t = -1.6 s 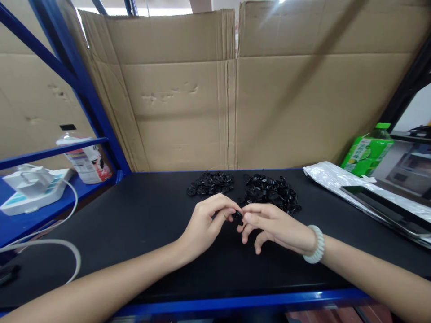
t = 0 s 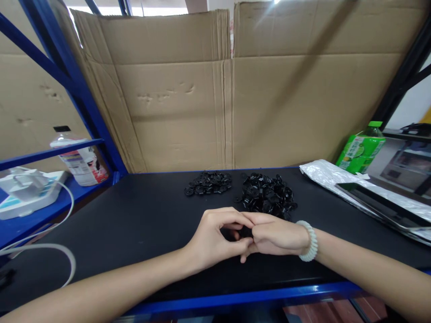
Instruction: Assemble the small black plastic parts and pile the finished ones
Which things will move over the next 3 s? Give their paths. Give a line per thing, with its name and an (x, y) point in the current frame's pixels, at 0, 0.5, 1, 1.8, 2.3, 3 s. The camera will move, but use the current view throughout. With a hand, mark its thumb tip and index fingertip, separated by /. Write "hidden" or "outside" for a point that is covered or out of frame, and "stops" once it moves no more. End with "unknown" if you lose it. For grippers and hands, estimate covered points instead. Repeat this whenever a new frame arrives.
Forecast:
small black plastic part: (245, 232) (245, 224) (243, 231) (248, 232) (249, 198) hidden
left hand: (247, 235)/(253, 230) (246, 234)/(252, 219) (246, 242)/(255, 231) (240, 228)/(250, 224) (232, 210)/(235, 196) (235, 223)/(237, 206)
right hand: (253, 248)/(241, 232) (247, 238)/(237, 229) (252, 245)/(238, 229) (254, 243)/(237, 226) (259, 209)/(246, 190) (269, 194)/(252, 180)

